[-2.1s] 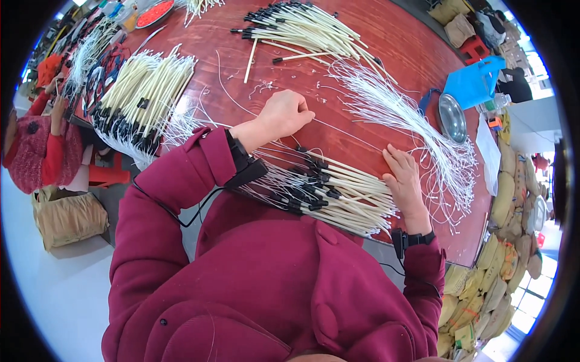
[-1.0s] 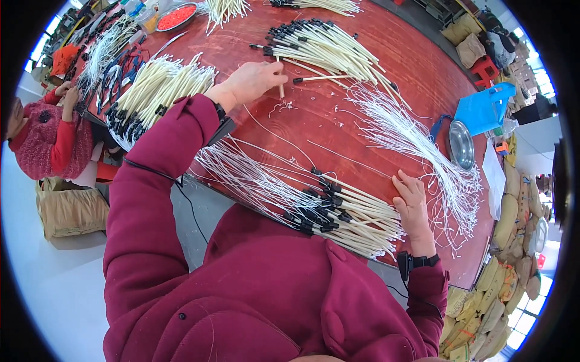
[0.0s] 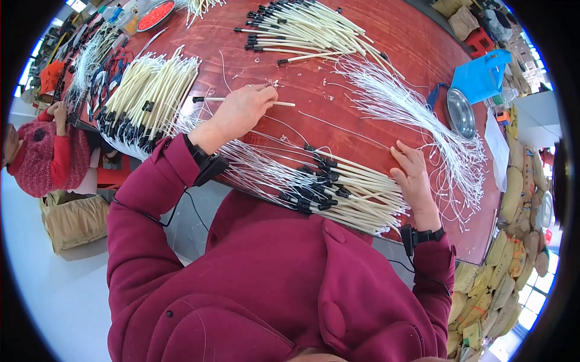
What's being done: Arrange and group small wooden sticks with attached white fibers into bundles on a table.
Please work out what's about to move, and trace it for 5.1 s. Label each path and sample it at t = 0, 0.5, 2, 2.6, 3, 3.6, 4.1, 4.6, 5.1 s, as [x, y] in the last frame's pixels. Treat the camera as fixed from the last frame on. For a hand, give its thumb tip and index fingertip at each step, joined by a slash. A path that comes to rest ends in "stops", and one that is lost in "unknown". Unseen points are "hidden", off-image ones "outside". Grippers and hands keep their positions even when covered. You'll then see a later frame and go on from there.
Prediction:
cream stick with black tip: [243, 100] [248, 101] [335, 121] [337, 124] [332, 113] [333, 115] [332, 114] [334, 117] [339, 120]
thin white string: [344, 129] [343, 128] hidden [381, 146] [377, 137] [376, 140] [375, 143] [378, 143] [384, 152]
left hand: [271, 103]/[271, 99] [273, 106]/[274, 102] [364, 146]/[366, 143] [361, 139]/[365, 133] [358, 132]/[361, 127] [372, 135]/[374, 132] [364, 132]/[364, 128] [362, 132]/[364, 131] [371, 136]/[371, 132]
right hand: [389, 171]/[394, 150] [388, 172]/[394, 149] [375, 176]/[388, 138] [381, 162]/[388, 135] [380, 166]/[386, 140] [376, 168]/[380, 142] [374, 174]/[382, 146] [375, 172]/[387, 142] [375, 167]/[387, 138]

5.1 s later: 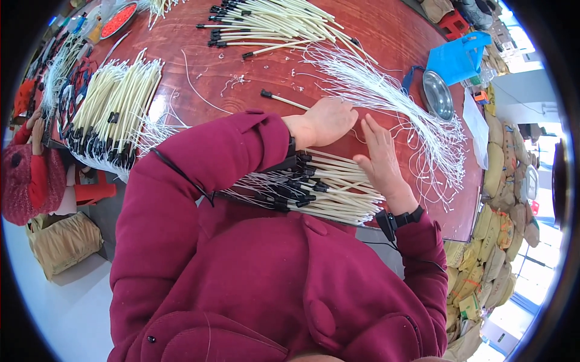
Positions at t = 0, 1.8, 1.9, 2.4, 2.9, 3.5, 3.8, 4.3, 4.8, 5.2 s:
cream stick with black tip: [308, 110] [323, 111] [320, 110] [335, 139] [331, 193] hidden hidden hidden hidden hidden
thin white string: [358, 138] hidden hidden [234, 96] [201, 171] hidden hidden hidden hidden hidden
thin white string: hidden hidden hidden hidden hidden hidden hidden hidden [339, 136] [328, 130]
left hand: [343, 122]/[343, 119] [305, 77]/[304, 49] [271, 81]/[263, 67] [126, 72]/[135, 67] [95, 130]/[91, 128] [341, 105]/[342, 99] [344, 100]/[344, 97] [344, 99]/[344, 98] [302, 124]/[304, 123] [276, 118]/[282, 115]
right hand: [350, 154]/[360, 123] [371, 134]/[371, 124] [370, 136]/[371, 126] [386, 163]/[387, 153] [370, 207]/[374, 189] [374, 183]/[378, 161] [372, 178]/[377, 159] [370, 176]/[374, 160] [375, 166]/[381, 144] [362, 162]/[371, 135]

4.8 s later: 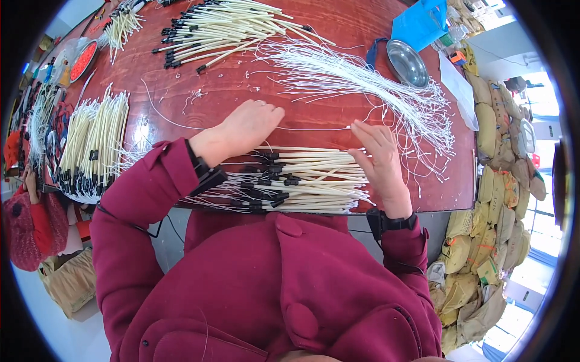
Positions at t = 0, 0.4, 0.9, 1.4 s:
thin white string: [310, 129] [297, 124] [289, 119] [281, 128]
left hand: [270, 124]/[272, 122] [244, 123]/[249, 119] [240, 112]/[236, 110] [228, 81]/[223, 71]
right hand: [352, 152]/[354, 128] [339, 149]/[343, 120] stops

